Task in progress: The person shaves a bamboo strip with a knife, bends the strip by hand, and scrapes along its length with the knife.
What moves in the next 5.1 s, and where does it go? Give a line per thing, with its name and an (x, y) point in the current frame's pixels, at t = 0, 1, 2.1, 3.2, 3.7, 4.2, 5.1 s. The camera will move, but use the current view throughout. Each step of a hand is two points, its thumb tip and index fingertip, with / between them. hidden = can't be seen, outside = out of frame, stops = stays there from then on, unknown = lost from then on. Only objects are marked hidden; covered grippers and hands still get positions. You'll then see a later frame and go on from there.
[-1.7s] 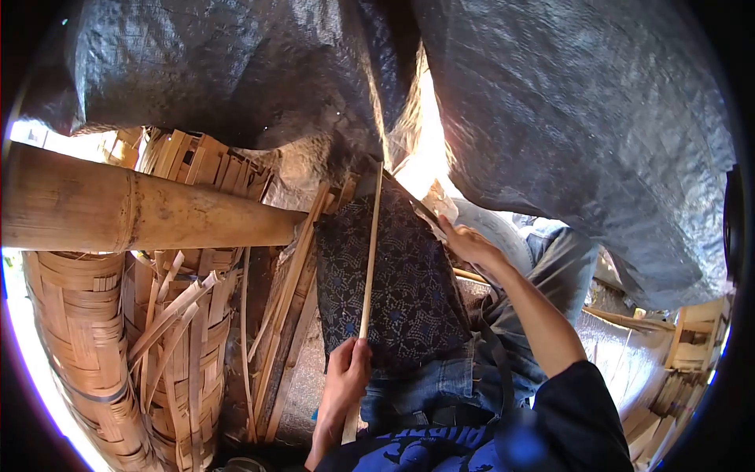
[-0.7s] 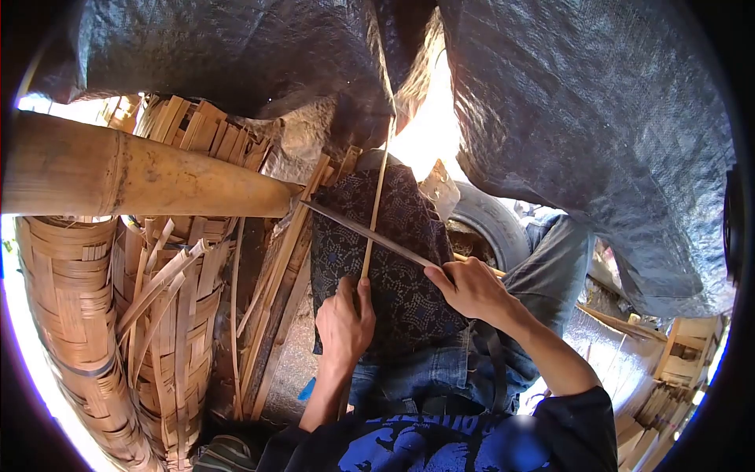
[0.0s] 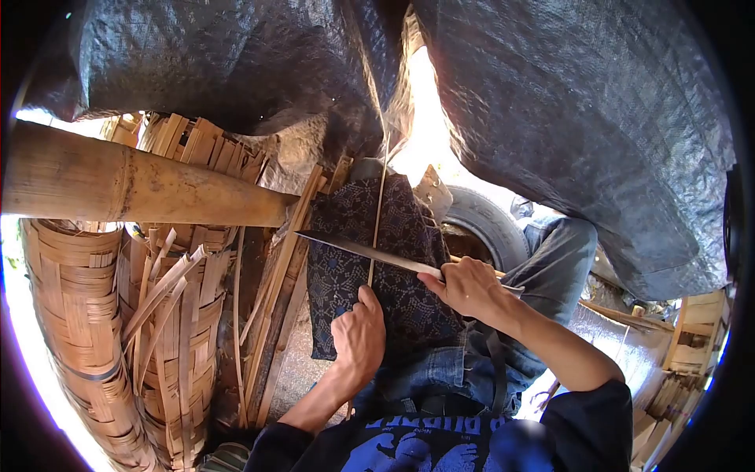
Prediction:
thin bamboo strip: (372, 269) (363, 243) (365, 254) (367, 261) (363, 274) (361, 288) (346, 290)
long steel knife: (389, 258) (429, 201) (372, 234) (376, 243) (366, 227) (368, 209) (408, 187)
left hand: (367, 310)/(362, 300) (348, 273)/(357, 299) (353, 278)/(358, 305) (364, 287)/(358, 304) (359, 311)/(354, 330) (354, 334)/(355, 356) (339, 347)/(347, 371)
right hand: (423, 279)/(457, 287) (464, 244)/(479, 282) (402, 253)/(432, 265) (407, 264)/(439, 274) (395, 241)/(429, 257) (390, 226)/(425, 237) (423, 190)/(441, 219)

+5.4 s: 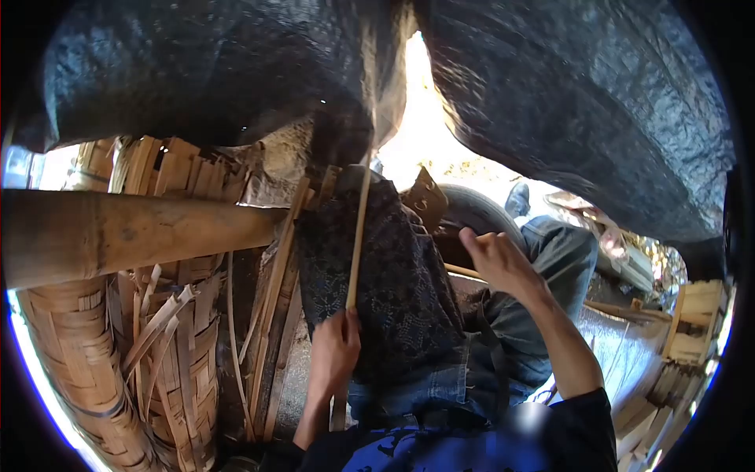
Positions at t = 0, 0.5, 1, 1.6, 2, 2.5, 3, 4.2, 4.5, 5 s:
thin bamboo strip: (352, 295) (363, 285) (375, 302) (350, 296) (352, 301) (353, 299) (355, 282) (354, 308) (354, 310) (367, 294)
long steel knife: (454, 227) (376, 266) (392, 202) (370, 264) (369, 233) (375, 165) (384, 243) (359, 205) (362, 170) (437, 194)
left hand: (354, 313)/(354, 333) (367, 312)/(359, 325) (375, 320)/(367, 334) (342, 307)/(346, 331) (345, 317)/(348, 340) (344, 345)/(347, 373) (351, 316)/(358, 339) (347, 337)/(353, 362) (345, 350)/(352, 376) (362, 338)/(369, 361)
right hand: (463, 239)/(467, 243) (409, 286)/(445, 289) (414, 220)/(442, 243) (406, 291)/(441, 296) (403, 262)/(434, 266) (408, 193)/(421, 197) (422, 266)/(451, 290) (388, 234)/(419, 242) (384, 194)/(414, 212) (464, 204)/(482, 239)

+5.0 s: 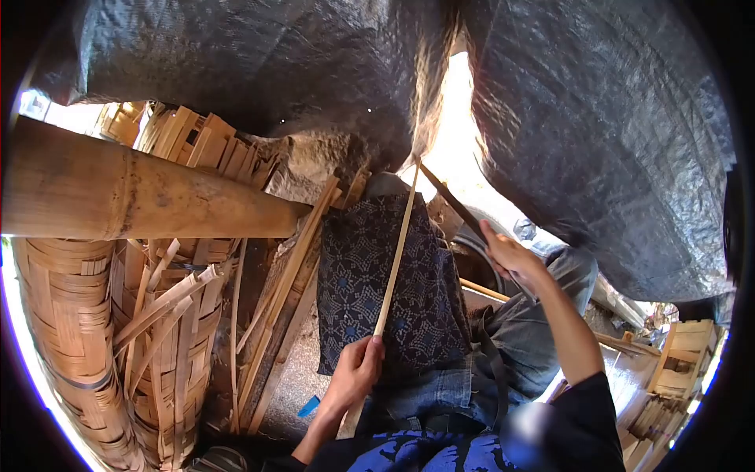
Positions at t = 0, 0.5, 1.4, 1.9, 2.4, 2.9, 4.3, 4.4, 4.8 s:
thin bamboo strip: (388, 295) (390, 290) (397, 297) (391, 292) (367, 289) (366, 298) (383, 281) (382, 280) (379, 286)
long steel knife: (460, 210) (408, 266) (400, 269) (439, 205) (384, 267) (378, 252) (403, 218) (399, 216) (389, 214)
left hand: (379, 337)/(382, 361) (389, 304)/(385, 320) (398, 310)/(388, 318) (386, 313)/(380, 329) (360, 300)/(366, 323) (356, 318)/(360, 337) (375, 333)/(371, 352) (373, 334)/(370, 354) (370, 347)/(368, 368)
right hand: (485, 222)/(496, 257) (447, 287)/(465, 300) (428, 295)/(454, 306) (452, 230)/(465, 266) (419, 290)/(449, 295) (413, 276)/(439, 279) (429, 241)/(456, 256) (424, 237)/(451, 252) (414, 238)/(437, 239)

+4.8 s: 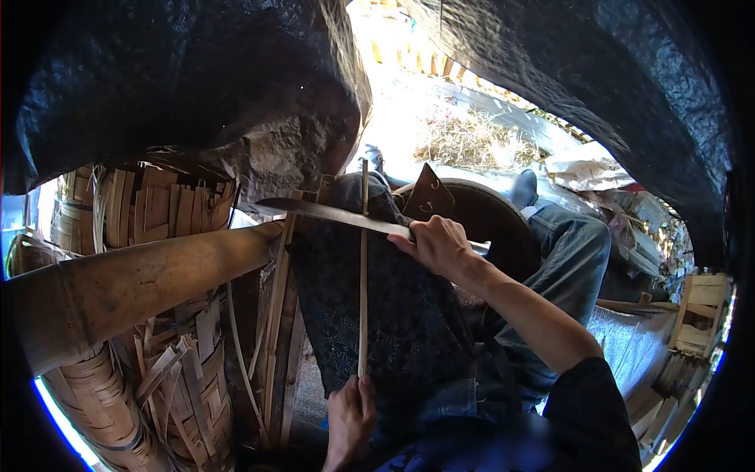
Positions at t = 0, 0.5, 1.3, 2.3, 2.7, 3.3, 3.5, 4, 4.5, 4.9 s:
thin bamboo strip: (363, 309) (365, 318) (376, 320) (367, 315) (366, 310) (363, 308) (359, 302) (364, 299) (369, 327) (370, 329)
long steel knife: (363, 222) (388, 226) (407, 227) (408, 271) (386, 332) (389, 204) (411, 167) (396, 293) (392, 312) (377, 307)
left hand: (363, 377)/(367, 395) (362, 368)/(370, 395) (369, 378)/(374, 401) (351, 357)/(362, 382) (352, 362)/(369, 377) (350, 380)/(367, 395) (351, 374)/(369, 391) (365, 342)/(363, 351) (358, 340)/(375, 357) (362, 338)/(375, 351)
right hand: (396, 244)/(423, 240) (410, 247)/(441, 254) (448, 254)/(470, 277) (453, 291)/(475, 319) (423, 349)/(451, 346) (411, 224)/(436, 234) (431, 190)/(453, 224) (444, 319)/(461, 319) (442, 338)/(456, 329) (425, 332)/(458, 326)

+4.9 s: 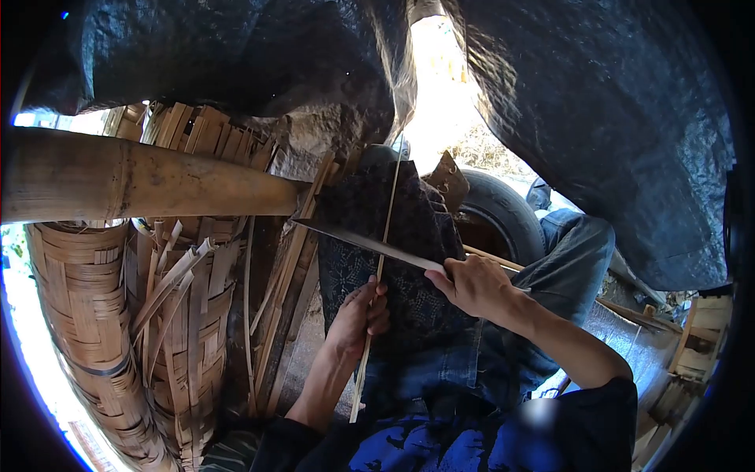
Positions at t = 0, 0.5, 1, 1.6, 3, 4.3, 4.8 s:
thin bamboo strip: (380, 269) (385, 285) (383, 273) (391, 255) (383, 240) (374, 270) (401, 245)
long steel knife: (389, 251) (405, 203) (449, 159) (444, 189) (402, 222) (439, 164) (429, 188)
left hand: (371, 278)/(381, 292) (375, 300)/(384, 317) (374, 296)/(389, 308) (393, 274)/(392, 283) (371, 257)/(373, 271) (362, 295)/(363, 312) (389, 256)/(395, 278)
right hand: (430, 277)/(462, 283) (431, 236)/(455, 242) (469, 170)/(480, 212) (488, 234)/(501, 274) (434, 253)/(457, 264) (454, 172)/(464, 219) (441, 231)/(467, 260)

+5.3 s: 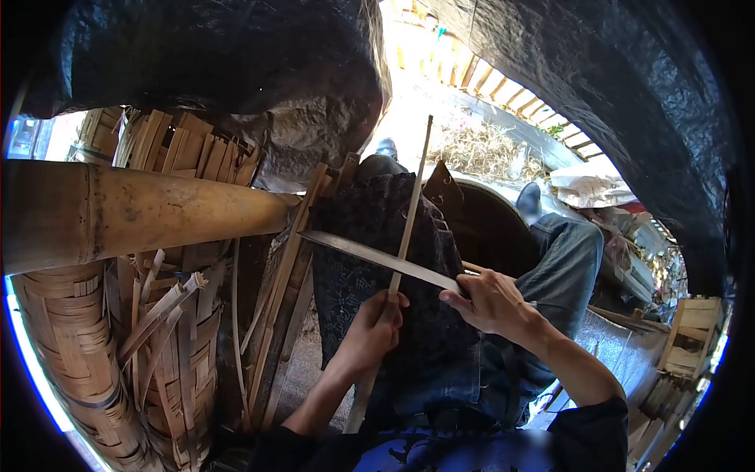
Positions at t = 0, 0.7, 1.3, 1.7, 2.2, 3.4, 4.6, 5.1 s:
thin bamboo strip: (399, 269) (391, 278) (395, 280) (395, 279) (400, 290) (401, 275) (396, 278) (393, 281)
long steel knife: (403, 267) (410, 265) (415, 263) (408, 259) (417, 213) (420, 265) (439, 196) (418, 280)
left hand: (392, 295)/(402, 306) (387, 291)/(385, 304) (387, 289)/(397, 301) (389, 290)/(397, 304) (391, 302)/(399, 317) (401, 301)/(395, 309) (386, 316)/(401, 328) (372, 315)/(393, 332)
right hand: (441, 294)/(470, 297) (444, 291)/(474, 308) (453, 286)/(478, 308) (447, 284)/(475, 307) (441, 247)/(460, 267) (444, 285)/(477, 296) (458, 228)/(483, 274) (449, 353)/(464, 322)

